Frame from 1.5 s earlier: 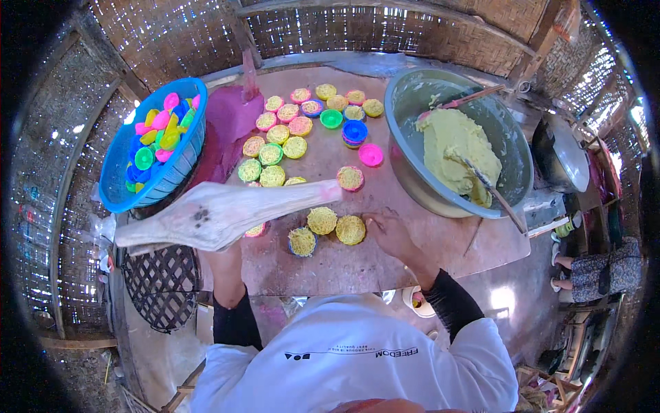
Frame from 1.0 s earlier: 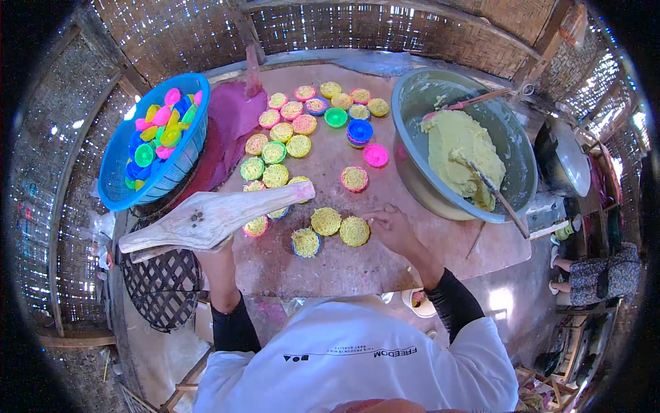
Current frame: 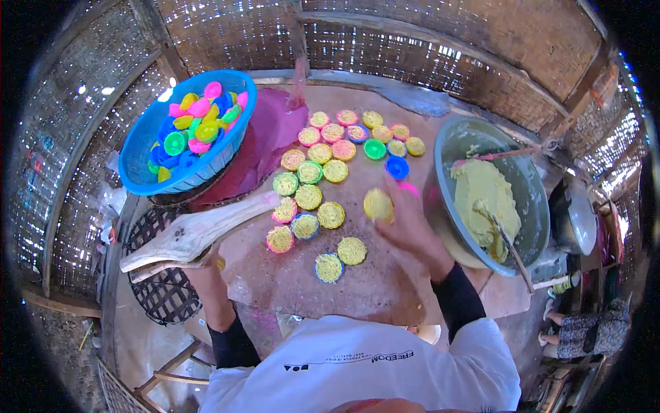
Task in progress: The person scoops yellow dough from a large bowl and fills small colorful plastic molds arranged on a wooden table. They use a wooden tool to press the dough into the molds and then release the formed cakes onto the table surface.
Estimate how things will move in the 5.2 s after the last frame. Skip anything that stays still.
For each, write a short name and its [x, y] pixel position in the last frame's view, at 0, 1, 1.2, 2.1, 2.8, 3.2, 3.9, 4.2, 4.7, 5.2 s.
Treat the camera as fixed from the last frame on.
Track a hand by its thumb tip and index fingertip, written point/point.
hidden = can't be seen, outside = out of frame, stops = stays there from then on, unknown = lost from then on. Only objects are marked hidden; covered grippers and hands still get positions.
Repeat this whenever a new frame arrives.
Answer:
wooden press handle with white plunger: [191, 233] [201, 239] [195, 242] [197, 242] [194, 245] [193, 243] [199, 237] [197, 239] [201, 234] [208, 230]
wooden press handle with brass barrel: [180, 264] [188, 268] [184, 271] [186, 271] [183, 273] [183, 272] [187, 265] [184, 267] [187, 263] [194, 258]
dough-filled yellow mold: [377, 204] [362, 163] stops
dough-filled yellow mold: [352, 251] [351, 249] [357, 215] [348, 189] stops
dough-filled blue mold: [329, 268] [329, 268] [329, 268] [328, 269] [358, 221] [358, 215] stops
dough-filled pink mold: [384, 213] [384, 213] [384, 213] [384, 213] [379, 214] [377, 214] [371, 187] stops
blue plastic mold: [397, 167] [397, 167] [397, 167] [397, 167] [397, 167] [397, 167] [397, 167] [397, 167] [392, 169] [339, 272]
left hand: [217, 244]/[190, 232] [223, 248]/[199, 235] [221, 251]/[199, 239] [220, 252]/[192, 237] [218, 254]/[190, 241] [218, 254]/[188, 241] [223, 249]/[192, 234] [221, 249]/[194, 235] [226, 247]/[189, 231] [233, 245]/[202, 230]
right hand: [380, 222]/[388, 177] [358, 262]/[346, 219] [361, 231]/[355, 188] [343, 283]/[319, 250] [363, 236]/[354, 197] [370, 228]/[369, 191] [373, 200]/[369, 168] [380, 194]/[374, 162] [388, 180]/[395, 154] [343, 287]/[332, 264]

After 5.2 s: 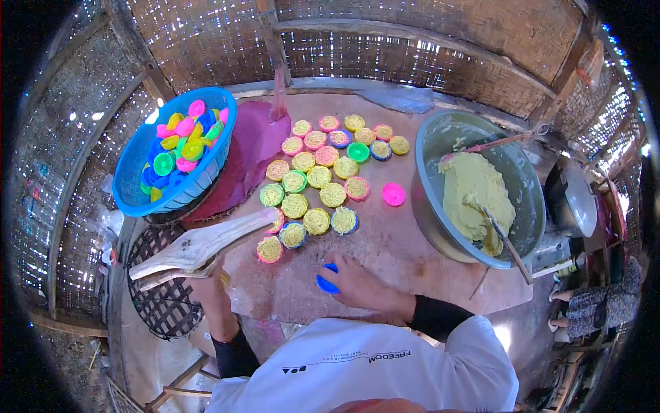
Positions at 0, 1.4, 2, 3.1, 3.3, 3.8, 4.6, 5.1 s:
wooden press handle with white plunger: [199, 246] [217, 260] [211, 292] [215, 273] [234, 253] [426, 254] [513, 187] [337, 145]
wooden press handle with brass barrel: [188, 274] [199, 285] [186, 317] [185, 300] [191, 290] [372, 277] [443, 273] [290, 227]
blue plastic mold: [329, 278] [373, 249] stops
pink plastic mold: [393, 194] [393, 194] [323, 257] stops
green plastic mold: [358, 152] [358, 152] [358, 152] [284, 280] [294, 288] stops
wooden-handled metal spatula: [504, 241] [504, 241] [504, 241] [504, 241] [504, 241] hidden hidden [514, 217]
left hand: [223, 258]/[193, 246] [238, 270]/[215, 254] [231, 299]/[216, 289] [238, 280]/[221, 267] [250, 262]/[236, 250] [375, 252]/[378, 236] [461, 265]/[481, 204] [329, 176]/[290, 141]
right hand: [336, 292]/[322, 270] [373, 237]/[379, 212] [322, 265]/[317, 236] [304, 279]/[303, 276] [351, 245]/[350, 236] [450, 157]/[453, 145] [556, 185]/[544, 176] [526, 229]/[526, 227]

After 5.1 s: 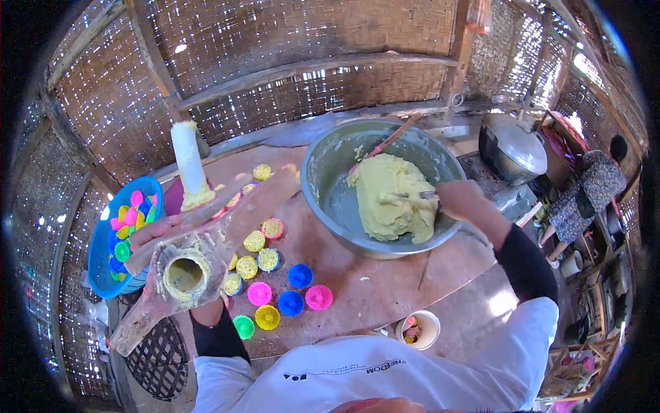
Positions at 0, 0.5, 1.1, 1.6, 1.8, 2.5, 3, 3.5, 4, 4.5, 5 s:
wooden press handle with white plunger: [198, 209] [214, 204] [171, 207] [157, 212] [162, 208] [187, 209] [191, 207] [166, 192] [248, 302] [273, 270] [248, 315]
wooden press handle with brass barrel: [186, 274] [249, 224] [200, 215] [186, 218] [185, 220] [214, 222] [234, 235] [184, 218] [171, 262] [208, 300] [255, 331]
wooden-handled metal spatula: [431, 195] [341, 194] [293, 229] [253, 254] [264, 243] [268, 239] [283, 244] [408, 193] [424, 217] stops
left hand: [198, 232]/[170, 217] [260, 219]/[238, 208] [215, 209]/[195, 197] [190, 209]/[170, 201] [198, 212]/[176, 212] [200, 217]/[192, 214] [230, 220]/[223, 212] [192, 220]/[178, 205] [177, 267]/[184, 242] [237, 309]/[215, 288] [276, 339]/[259, 319]
right hand: [445, 201]/[446, 199] [406, 189]/[390, 174] [353, 242]/[333, 213] [295, 293]/[275, 266] [313, 280]/[297, 257] [300, 272]/[291, 259] [312, 258]/[292, 240] [431, 215]/[424, 202] [272, 262]/[216, 294] [263, 299]/[266, 228] [263, 355]/[244, 290]

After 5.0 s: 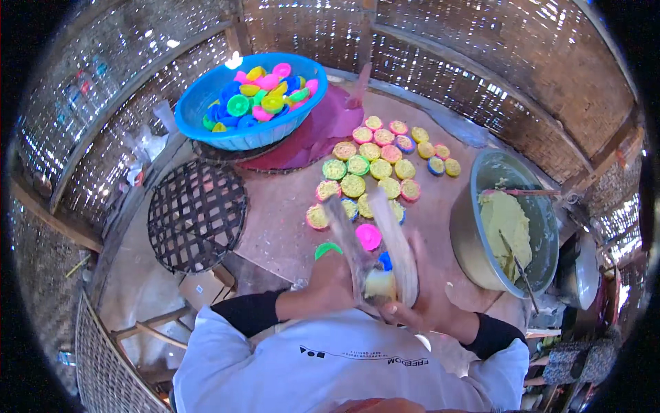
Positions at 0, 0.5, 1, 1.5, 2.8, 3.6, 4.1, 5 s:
wooden press handle with white plunger: [400, 258] [364, 210] [347, 225] [344, 233] [335, 235] [365, 244] [383, 221] [378, 244]
wooden press handle with brass barrel: [361, 271] [332, 227] [328, 240] [327, 247] [320, 249] [340, 254] [358, 229] [360, 255]
left hand: [377, 290]/[374, 262] [220, 140]/[284, 108] [260, 180]/[273, 186] [259, 186]/[270, 196] [253, 179]/[262, 197] [317, 251]/[327, 247] [322, 234]/[323, 208] [312, 183]/[312, 202]
right hand: [387, 304]/[409, 232] [415, 230]/[395, 250] [381, 228]/[375, 257] [374, 238]/[374, 264] [367, 243]/[390, 266] [389, 260]/[384, 271] [406, 240]/[400, 267] [403, 250]/[410, 277]

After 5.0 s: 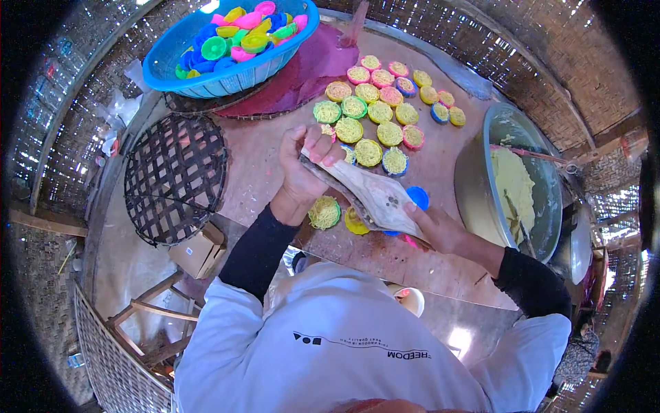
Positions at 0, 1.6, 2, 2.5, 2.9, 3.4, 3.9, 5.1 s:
wooden press handle with white plunger: [382, 199] [405, 174] [464, 230] [495, 261] [563, 263] [553, 227] [428, 85] [492, 119]
wooden press handle with brass barrel: [361, 212] [367, 174] [402, 204] [401, 205] [402, 216] [463, 219] [344, 159] [457, 162]
thin wooden stick: [488, 272] [488, 272] [488, 272] [488, 272] [488, 272] hidden hidden [564, 304]
left hand: [303, 127]/[304, 150] [376, 199]/[377, 169] [438, 197]/[453, 176] [386, 237]/[405, 207] [422, 231]/[440, 203] [476, 242]/[487, 222] [408, 134]/[411, 104] [480, 153]/[487, 122]
right hand: [409, 206]/[414, 235] [444, 204]/[436, 220] [540, 121]/[517, 89] [488, 273]/[512, 231] [608, 286]/[615, 284] [586, 259]/[583, 259] [468, 278]/[466, 269] [506, 257]/[520, 245]

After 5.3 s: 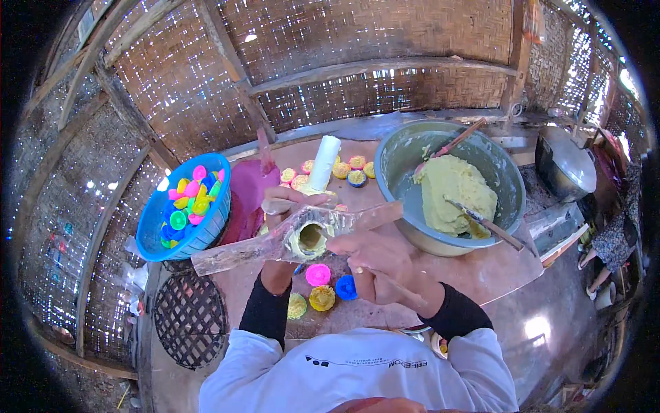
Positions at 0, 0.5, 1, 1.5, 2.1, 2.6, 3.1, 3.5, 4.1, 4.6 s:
thin wooden stick: [392, 280] [391, 255] [389, 257] [383, 248] [390, 253] [392, 252] [388, 262] [410, 270] [486, 278] [524, 289]
left hand: [330, 215]/[321, 195] [331, 218]/[321, 195] [334, 217]/[326, 193] [333, 212]/[327, 191] [334, 219]/[327, 194] [335, 217]/[329, 197] [333, 215]/[327, 199] [333, 209]/[320, 197] [316, 214]/[303, 194] [318, 204]/[310, 198]
right hand: [351, 267]/[346, 256] [354, 248]/[343, 242] [355, 248]/[355, 238] [356, 246]/[355, 236] [354, 246]/[353, 236] [358, 253]/[362, 239] [350, 258]/[352, 244] [361, 263]/[369, 249] [479, 271]/[475, 268] [525, 285]/[530, 282]

